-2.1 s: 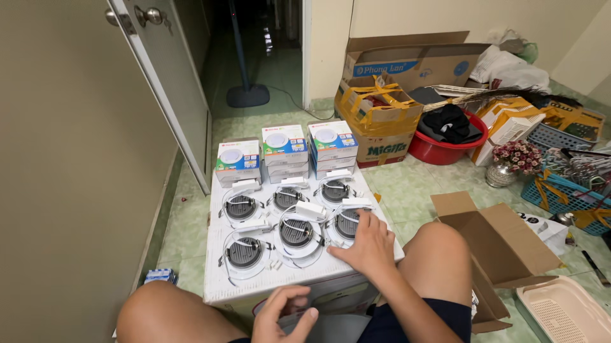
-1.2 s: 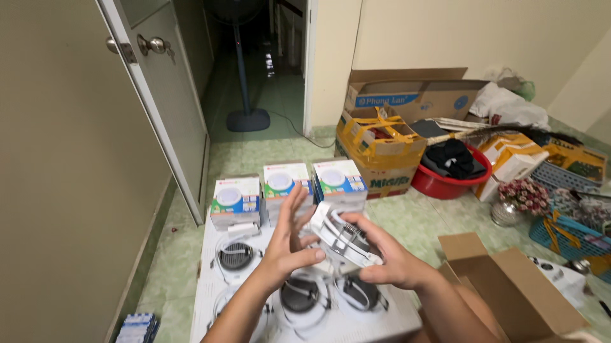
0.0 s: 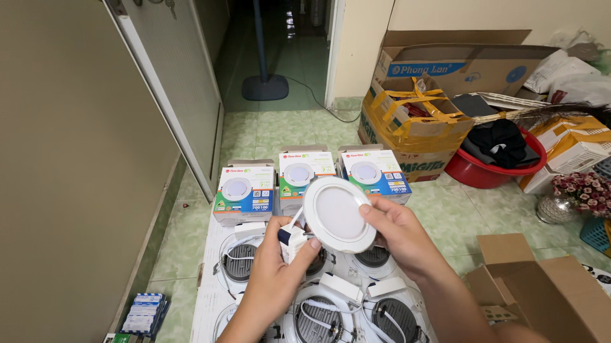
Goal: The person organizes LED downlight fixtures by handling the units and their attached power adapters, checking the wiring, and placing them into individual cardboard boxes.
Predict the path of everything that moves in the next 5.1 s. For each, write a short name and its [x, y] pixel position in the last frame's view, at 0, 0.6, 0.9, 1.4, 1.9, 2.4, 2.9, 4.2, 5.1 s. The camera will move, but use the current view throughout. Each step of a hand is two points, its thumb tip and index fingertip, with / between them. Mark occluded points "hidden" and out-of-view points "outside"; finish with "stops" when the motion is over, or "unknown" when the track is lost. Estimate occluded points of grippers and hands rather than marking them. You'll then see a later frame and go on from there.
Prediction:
round white LED downlight: [340, 213] [357, 214] [364, 211] [370, 199] [362, 199] [335, 212] [327, 222] [329, 216] [329, 215]
small white power adapter with cable: [294, 244] [296, 248] [276, 234] [251, 230] [300, 246] hidden hidden hidden hidden
left hand: [315, 242]/[300, 232] [315, 265]/[306, 252] [297, 244]/[294, 215] [275, 238]/[260, 216] [306, 247]/[296, 240] [296, 237]/[302, 214] [297, 235]/[298, 208] [297, 238]/[298, 211] [295, 236]/[297, 214]
right hand: [363, 208]/[351, 205] [383, 195]/[374, 199] [379, 201]/[365, 200] [392, 194]/[384, 193] [390, 206]/[382, 184] [362, 221]/[357, 194] [351, 225]/[354, 206] [361, 215]/[354, 205] [366, 215]/[355, 207]

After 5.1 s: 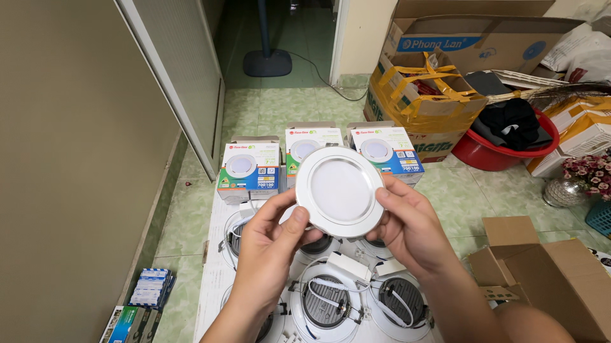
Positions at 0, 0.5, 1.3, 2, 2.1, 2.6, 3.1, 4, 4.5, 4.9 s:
round white LED downlight: [340, 191] [336, 191] [327, 203] [344, 192] [343, 194] [321, 194] [326, 195] [317, 184] [318, 173] [321, 174]
small white power adapter with cable: hidden [308, 251] [309, 246] [310, 241] [312, 244] [306, 257] [304, 263] [297, 255] [293, 266] [290, 273]
left hand: [304, 212]/[306, 189] [294, 206]/[299, 191] [294, 208]/[302, 197] [300, 221]/[287, 172] [309, 220]/[286, 169] [278, 201]/[286, 186] [289, 199]/[292, 185] [280, 173]/[284, 164] [283, 166]/[287, 166] [285, 177]/[292, 180]
right hand: [378, 192]/[366, 184] [379, 194]/[363, 179] [347, 241]/[354, 197] [383, 201]/[376, 179] [383, 200]/[374, 178] [360, 209]/[358, 168] [361, 195]/[352, 177] [356, 187]/[346, 174] [352, 179]/[344, 196] [359, 177]/[354, 201]

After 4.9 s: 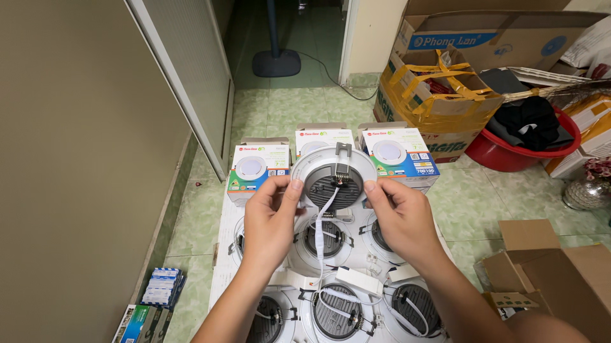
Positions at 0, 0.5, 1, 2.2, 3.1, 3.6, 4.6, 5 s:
small white power adapter with cable: [302, 281] [303, 282] [305, 293] [304, 302] [322, 318] [298, 314] [282, 293] [283, 295]
left hand: [297, 183]/[303, 185] [297, 192]/[304, 191] [302, 191]/[306, 185] stops
right hand: [372, 183]/[367, 208] [372, 188]/[364, 207] [375, 188]/[362, 193] stops

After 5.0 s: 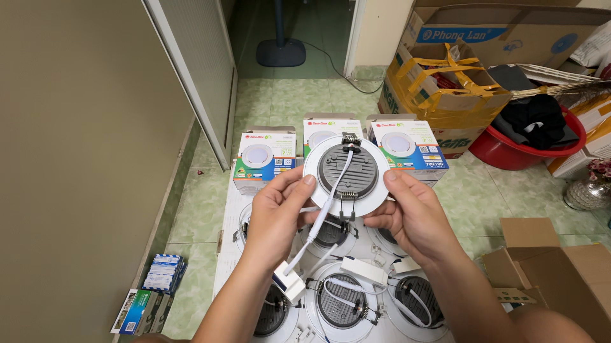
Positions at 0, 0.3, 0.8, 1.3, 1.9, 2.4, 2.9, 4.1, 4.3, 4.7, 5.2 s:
round white LED downlight: [347, 175] [335, 165] [306, 151] [315, 175] [328, 212] [327, 219] hidden [330, 226] stops
small white power adapter with cable: [288, 281] [291, 275] [290, 286] [383, 263] [355, 229] [348, 229] [340, 223] [356, 209] stops
left hand: [311, 179]/[314, 171] [304, 177]/[311, 172] [278, 171]/[283, 172] [296, 196]/[292, 195] [314, 224]/[313, 221] [316, 231]/[306, 219] [320, 202]/[330, 180] [345, 225]/[339, 190] [342, 237]/[334, 188] [346, 245]/[339, 192] [343, 244]/[333, 189]
right hand: [391, 175]/[373, 182] [391, 174]/[346, 186] [288, 306]/[283, 284] [396, 280]/[348, 241] [367, 231]/[334, 208] [346, 260]/[328, 210] [336, 247]/[323, 212] [359, 229]/[350, 200] [352, 234]/[349, 205] [359, 227]/[350, 211] [370, 216]/[344, 204]

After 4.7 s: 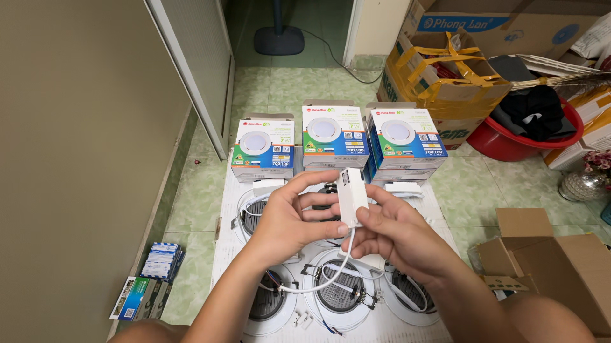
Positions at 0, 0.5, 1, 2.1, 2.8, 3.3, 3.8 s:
left hand: [345, 229]/[339, 177] [343, 229]/[334, 174] [349, 228]/[341, 176] [337, 211]/[330, 172] [333, 195]/[332, 176] stops
right hand: [359, 212]/[349, 197] [370, 201]/[343, 190] [366, 207]/[339, 207] [369, 200]/[347, 202] [368, 211]/[345, 200] [351, 225]/[348, 191] [356, 217]/[339, 201]

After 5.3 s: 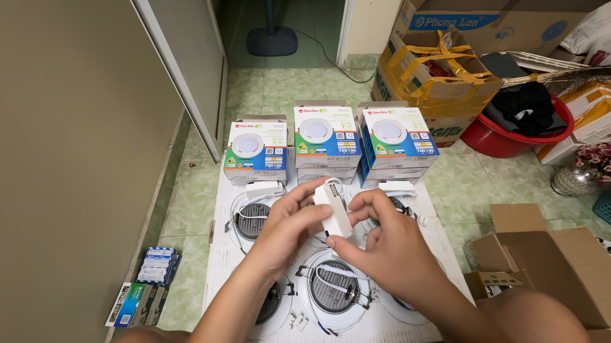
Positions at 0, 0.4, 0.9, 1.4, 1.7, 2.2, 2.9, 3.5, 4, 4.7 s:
small white power adapter with cable: [333, 211] [333, 216] [330, 216] [339, 199] [344, 203] [346, 204] [344, 205] [336, 203] [332, 208] [327, 223]
left hand: [329, 209]/[332, 181] [323, 220]/[336, 189] [321, 218]/[333, 184] [328, 209]/[327, 171] [334, 230]/[330, 175] [335, 222]/[333, 185] [332, 209]/[331, 187] [328, 217]/[325, 182] [317, 231]/[328, 192] [320, 234]/[328, 212]
right hand: [332, 242]/[354, 215] [331, 250]/[350, 217] [327, 251]/[346, 220] [355, 213]/[341, 201] [357, 218]/[340, 188] [362, 203]/[331, 198] [364, 203]/[326, 212] [346, 219]/[333, 205] [328, 235]/[328, 212] [332, 240]/[329, 215]

